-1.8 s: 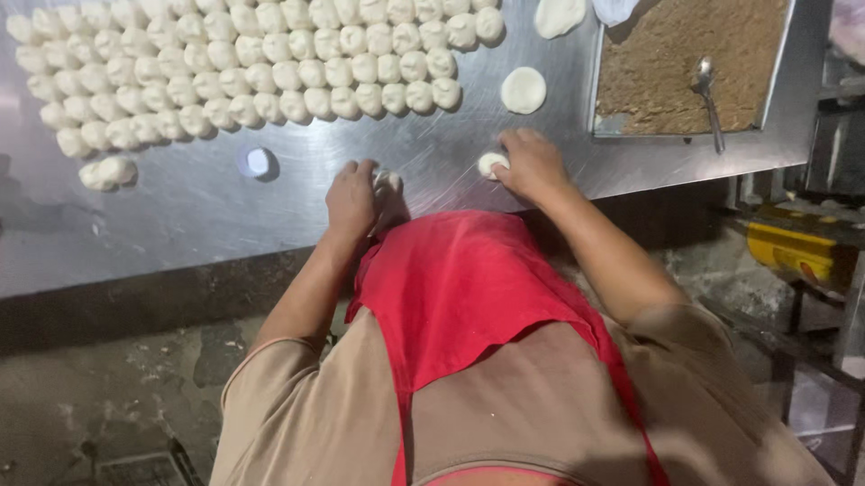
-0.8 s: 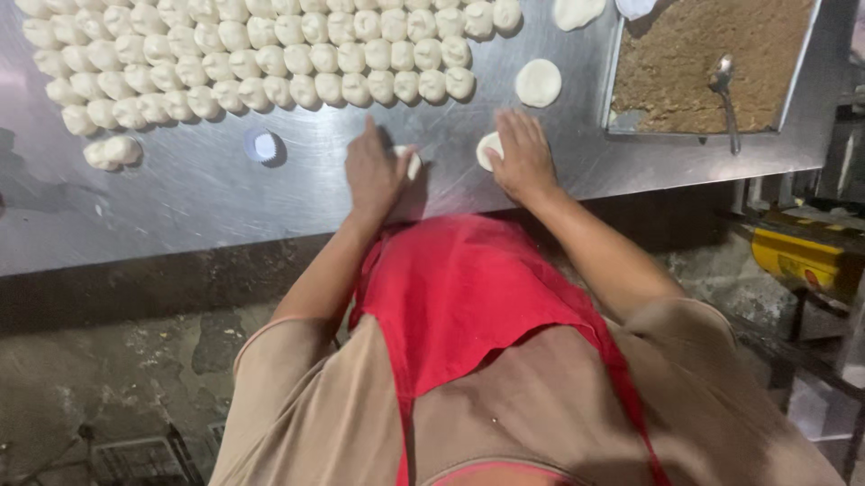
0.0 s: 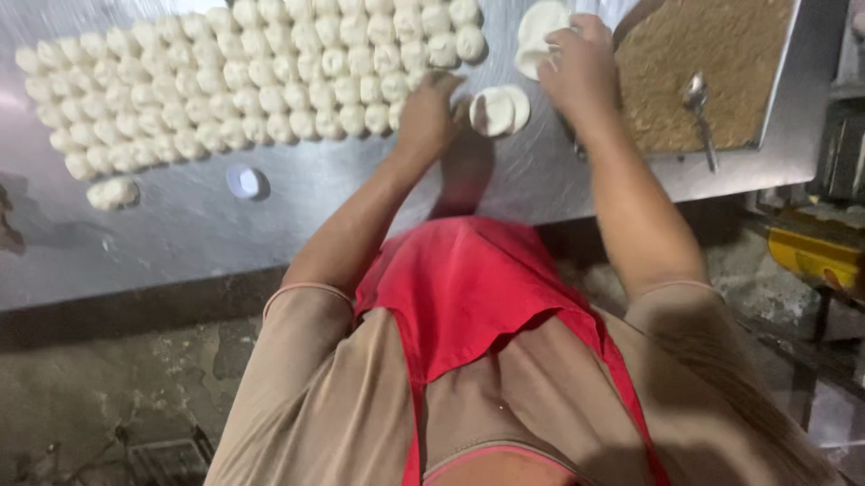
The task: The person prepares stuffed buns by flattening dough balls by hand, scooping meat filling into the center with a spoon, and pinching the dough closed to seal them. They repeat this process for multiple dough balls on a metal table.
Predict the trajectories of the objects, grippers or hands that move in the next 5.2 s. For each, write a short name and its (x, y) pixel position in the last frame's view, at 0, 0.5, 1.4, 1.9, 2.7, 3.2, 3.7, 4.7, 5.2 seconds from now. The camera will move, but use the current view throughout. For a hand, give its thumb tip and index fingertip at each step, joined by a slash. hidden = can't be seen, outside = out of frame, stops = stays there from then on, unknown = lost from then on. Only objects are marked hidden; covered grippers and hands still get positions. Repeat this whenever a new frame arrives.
white dough piece: (442, 50) (454, 61) hidden hidden (415, 166) (481, 89) stops
white dough piece: (469, 42) (481, 54) (478, 141) (480, 145) (484, 150) (496, 114) stops
white dough piece: (435, 19) (435, 19) (435, 19) (435, 19) (435, 19) (449, 14) (428, 87) (399, 174) (391, 179)
white dough piece: (464, 11) (464, 11) (464, 11) (464, 11) (464, 11) (483, 7) (507, 77) hidden hidden
left hand: (464, 100)/(461, 77) (462, 70)/(464, 73) (412, 145)/(374, 101) (429, 137)/(384, 85) (409, 172)/(400, 159) (434, 46)/(444, 29) (422, 112)/(419, 105) (359, 124)/(325, 99) (413, 152)/(373, 115)
right hand: (536, 61)/(543, 40) (480, 68)/(493, 55) (450, 148)/(474, 90) (445, 145)/(466, 83) (505, 140)/(506, 118) (480, 19)/(498, 12) (508, 98)/(515, 84) (478, 129)/(499, 82) (453, 154)/(476, 101)

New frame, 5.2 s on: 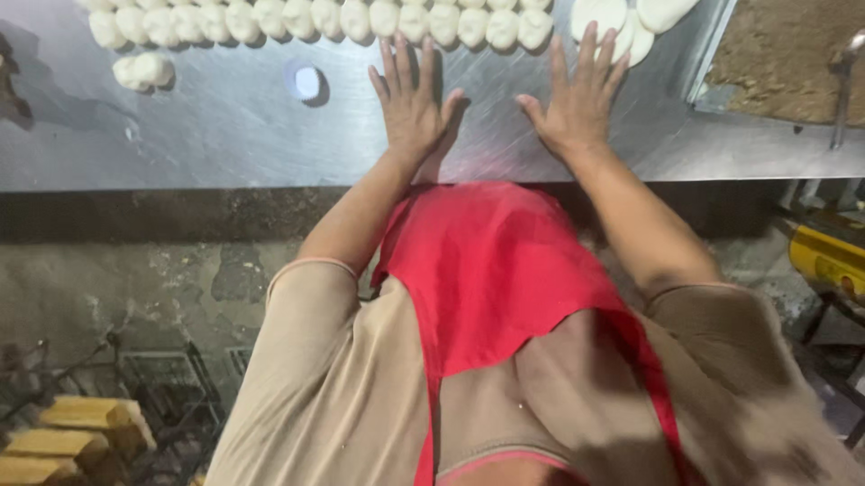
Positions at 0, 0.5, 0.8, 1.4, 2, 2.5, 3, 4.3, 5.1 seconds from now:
white dough piece: (439, 119) (430, 124) (426, 127) (569, 24) outside stops
white dough piece: hidden hidden (531, 132) outside outside stops
white dough piece: outside outside outside outside outside (405, 105) (409, 137) (410, 145) hidden
white dough piece: outside outside outside outside outside (533, 99) (522, 128) (597, 129) (586, 122)
left hand: (469, 92)/(433, 39) (492, 91)/(456, 37) (420, 125)/(409, 115) (558, 8)/outside outside (412, 103)/(396, 79) (418, 129)/(417, 111) (528, 120)/(520, 137) (472, 57)/(462, 22)
right hand: (514, 101)/(555, 40) (509, 127)/(534, 61) (537, 132)/(545, 111) outside outside (544, 91)/(553, 65) (511, 135)/(517, 108) (571, 110)/(587, 114) (568, 137)/(575, 120)

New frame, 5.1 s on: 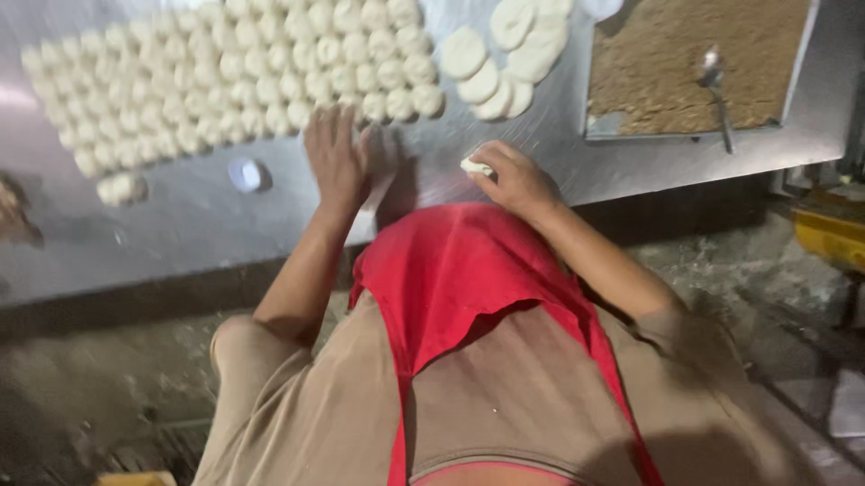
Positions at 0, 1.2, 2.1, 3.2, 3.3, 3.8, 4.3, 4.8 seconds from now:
metal spoon: (718, 94) (718, 94) (718, 94) (718, 94) (718, 94) (654, 83) (646, 105) (617, 121)
white dough piece: hidden hidden (353, 193) (403, 138) stops
white dough piece: (476, 166) (435, 168) (439, 187) (474, 182) (492, 171) (458, 159) (433, 169) (493, 166)
left hand: (375, 132)/(357, 108) (391, 159)/(344, 109) (351, 195)/(336, 199) (469, 183)/(477, 147) (480, 174)/(493, 149) (458, 150)/(464, 143) (434, 172)/(435, 148) (492, 174)/(505, 163)
right hand: (475, 179)/(477, 163) (417, 145)/(429, 87) (446, 182)/(449, 171) (489, 176)/(494, 160) (501, 176)/(505, 161) (655, 110)/(669, 95) (656, 129)/(655, 116) (643, 143)/(630, 130)

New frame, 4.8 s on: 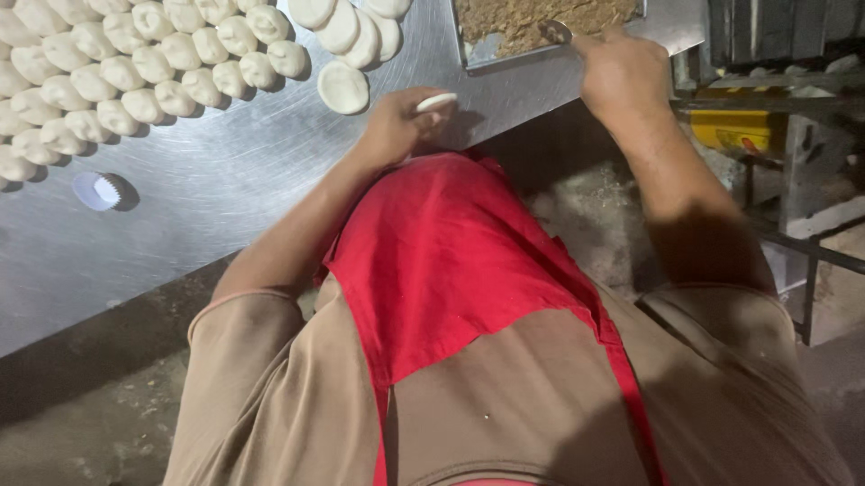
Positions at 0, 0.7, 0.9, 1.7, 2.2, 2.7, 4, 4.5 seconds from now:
metal spoon: (565, 36) (548, 34) (544, 34) (521, 38) (511, 43) (528, 39) (529, 13) (525, 23)
white dough piece: (435, 105) (449, 95) (446, 96) (434, 89) (439, 88) (417, 63) (472, 31) (467, 30)
left hand: (436, 116)/(449, 101) (447, 99)/(454, 82) (445, 103)/(448, 86) (436, 99)/(442, 91) (439, 97)/(446, 89) (410, 53)/(423, 43) (476, 43)/(478, 10) (469, 38)/(470, 10)
right hand: (594, 60)/(579, 47) (534, 33)/(533, 29) (560, 31)/(547, 27) (548, 54)/(537, 48) (541, 49)/(523, 43) (544, 44)/(534, 30) (561, 28)/(545, 11) (553, 49)/(540, 24)

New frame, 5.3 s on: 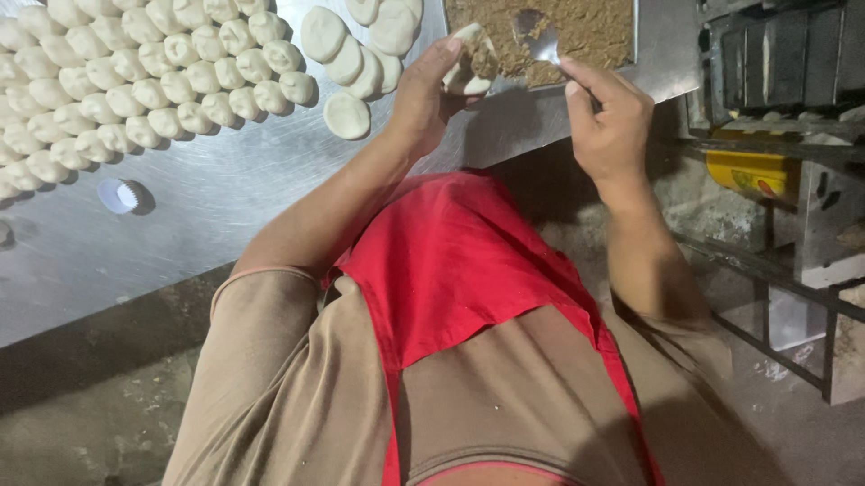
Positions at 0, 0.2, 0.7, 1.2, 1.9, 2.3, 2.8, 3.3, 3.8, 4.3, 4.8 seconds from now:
metal spoon: (551, 55) (538, 62) (591, 38) (604, 25) (484, 162) stops
white dough piece: (469, 61) (463, 61) (460, 65) (452, 66) (418, 108) (411, 116) (417, 124) (399, 119) (403, 104) (404, 107) (402, 94)
left hand: (452, 45)/(473, 35) (456, 52)/(468, 34) (462, 67)/(462, 32) (455, 78)/(455, 32) (411, 118)/(419, 64) (401, 120)/(414, 89) (405, 139)/(399, 88) (399, 132)/(361, 66) (403, 110)/(358, 28) (394, 110)/(374, 42) (390, 100)/(355, 41)
right hand: (570, 84)/(558, 61) (561, 87)/(553, 66) (595, 74)/(590, 53) (589, 51)/(596, 30) (453, 128)/(444, 87) (450, 130)/(436, 104) (443, 131)/(429, 91) (425, 129)/(412, 103) (425, 113)/(419, 99) (427, 110)/(425, 101) (438, 101)/(427, 84)

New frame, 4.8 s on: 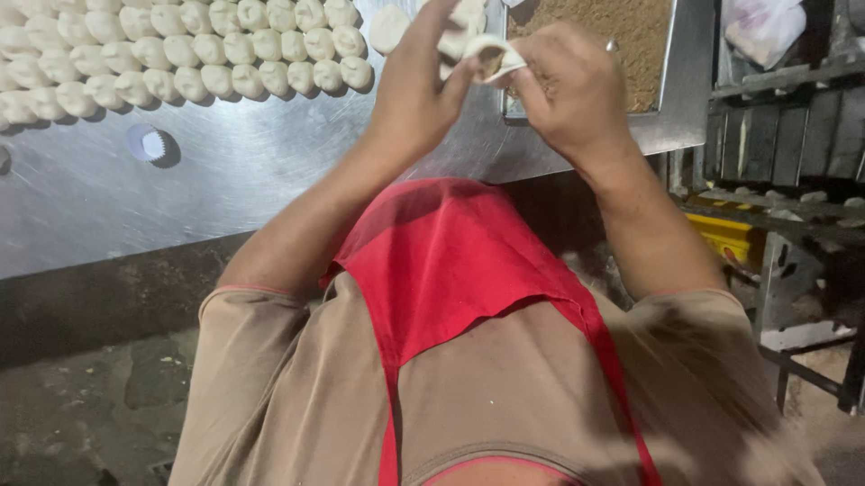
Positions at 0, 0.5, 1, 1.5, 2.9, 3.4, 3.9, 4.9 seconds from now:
white dough piece: (491, 59) (490, 68) (485, 72) (483, 76) (450, 57) (451, 65) (454, 74) (450, 58)
left hand: (474, 65)/outside (473, 74)/(467, 6) (467, 87)/(475, 15) (467, 89)/(464, 22) (427, 37)/(438, 36) (437, 59)/(427, 39) (448, 35)/(439, 34) (447, 93)/(435, 9)
right hand: (520, 72)/(515, 55) (508, 74)/(509, 49) (505, 84)/(513, 47) (501, 86)/(501, 69) (464, 66)/(459, 50) (470, 67)/(468, 55) (488, 77)/(479, 43) (490, 57)/(478, 10)

